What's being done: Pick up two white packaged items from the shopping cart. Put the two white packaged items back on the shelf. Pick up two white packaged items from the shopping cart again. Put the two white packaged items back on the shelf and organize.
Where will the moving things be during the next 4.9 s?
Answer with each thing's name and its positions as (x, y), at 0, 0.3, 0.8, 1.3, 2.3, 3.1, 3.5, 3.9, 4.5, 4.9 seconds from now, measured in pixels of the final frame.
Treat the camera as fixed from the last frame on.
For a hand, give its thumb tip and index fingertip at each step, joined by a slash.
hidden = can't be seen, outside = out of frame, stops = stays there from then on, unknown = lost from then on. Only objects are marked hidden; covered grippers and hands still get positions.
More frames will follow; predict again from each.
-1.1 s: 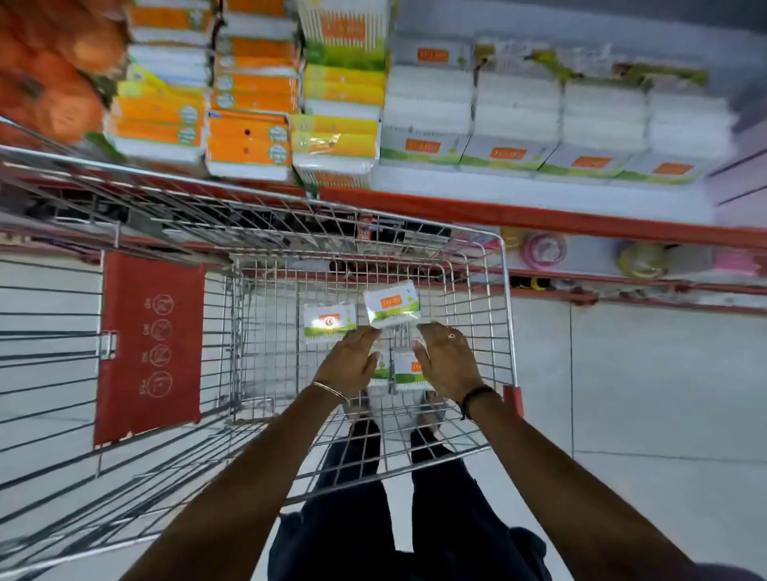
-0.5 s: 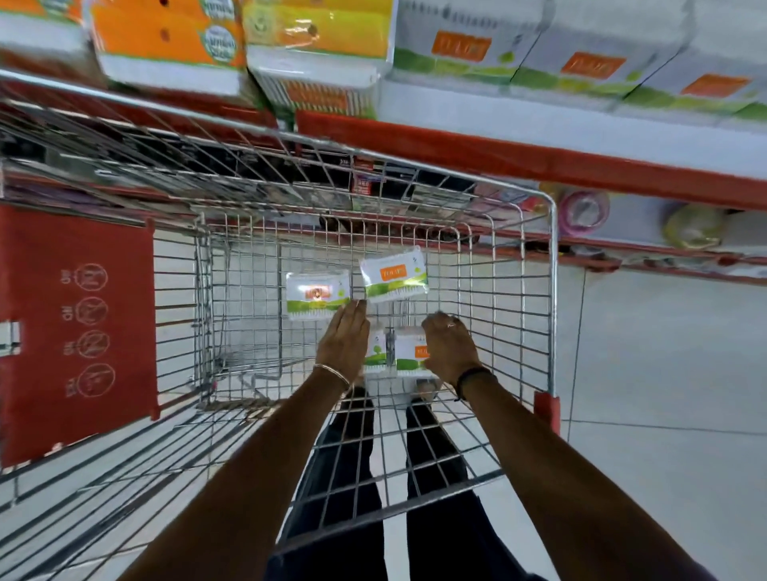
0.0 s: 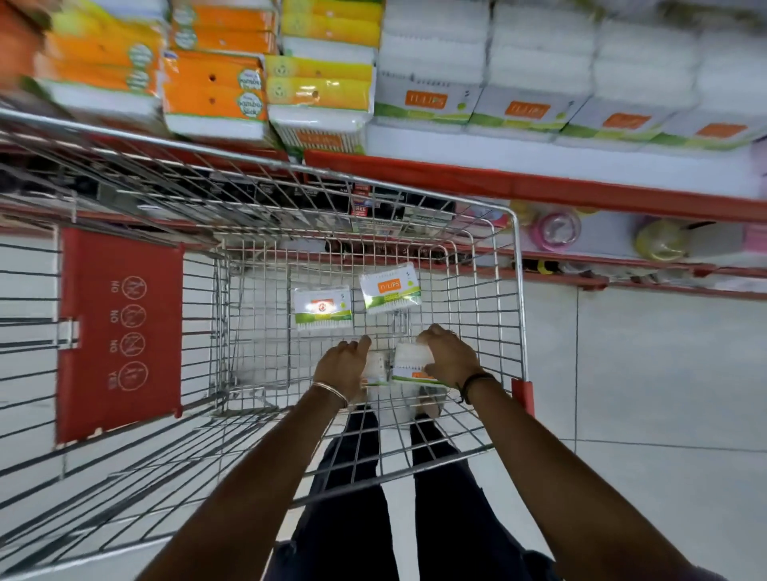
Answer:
white cotton swab pack: (372, 367) (379, 332) (413, 203) (455, 113) (425, 120) stops
white cotton swab pack: (415, 363) (432, 328) (524, 195) (526, 119) (532, 128) stops
white cotton swab pack: (322, 308) (322, 308) (322, 308) (322, 308) (322, 308) (340, 317) (353, 296) (447, 229) (730, 158) (677, 134)
white cotton swab pack: (391, 289) (391, 289) (391, 289) (391, 289) (391, 289) (386, 310) (419, 294) (542, 230) outside (728, 149)
left hand: (349, 377)/(362, 340) (355, 347)/(366, 311) (391, 223)/(410, 155) (420, 131)/(457, 63) (341, 305)/(338, 272) (328, 319)/(326, 297) (336, 309)/(342, 274) (428, 245)/(435, 183) (706, 180)/(721, 103) (649, 145)/(681, 84)
right hand: (429, 367)/(418, 335) (445, 343)/(438, 303) (536, 219)/(534, 158) (553, 138)/(546, 79) (410, 279)/(407, 257) (397, 314)/(394, 283) (434, 302)/(425, 263) (555, 255)/(548, 194) outside outside/(759, 111)

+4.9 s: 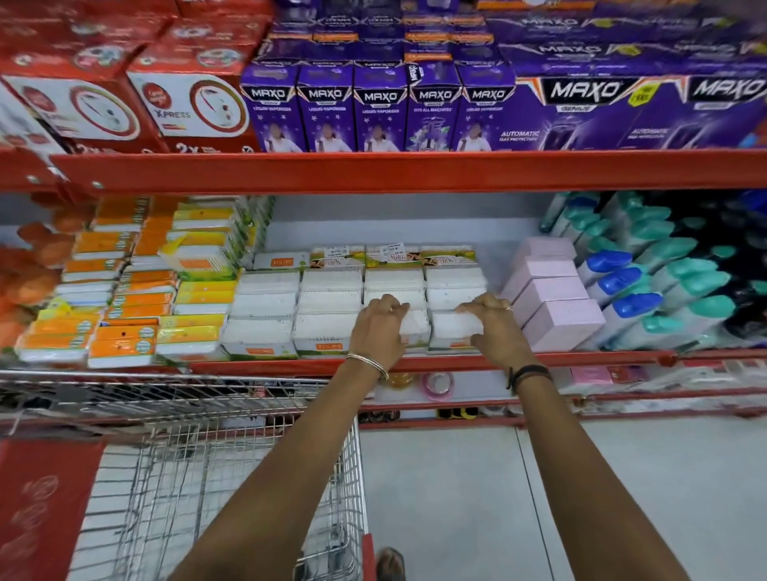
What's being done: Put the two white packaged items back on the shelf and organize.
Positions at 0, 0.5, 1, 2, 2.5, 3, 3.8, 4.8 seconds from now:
white cotton swab pack: (326, 334) (326, 334) (326, 334) (326, 334) (326, 331) (327, 330) (310, 330) (310, 330)
white cotton swab pack: (409, 329) (404, 332) (403, 333) (392, 330) stops
left hand: (396, 337)/(405, 302) (382, 344)/(405, 323) (385, 339)/(404, 317) (316, 355)/(339, 355) (267, 333)/(267, 340) (266, 331)/(274, 339) (281, 299)/(266, 274) (374, 313)/(359, 279)
right hand: (481, 338)/(460, 309) (476, 333)/(460, 324) (467, 332)/(457, 320) (446, 342)/(423, 352) (312, 324)/(325, 333) (312, 326)/(338, 340) (317, 301)/(337, 275) (403, 305)/(422, 276)

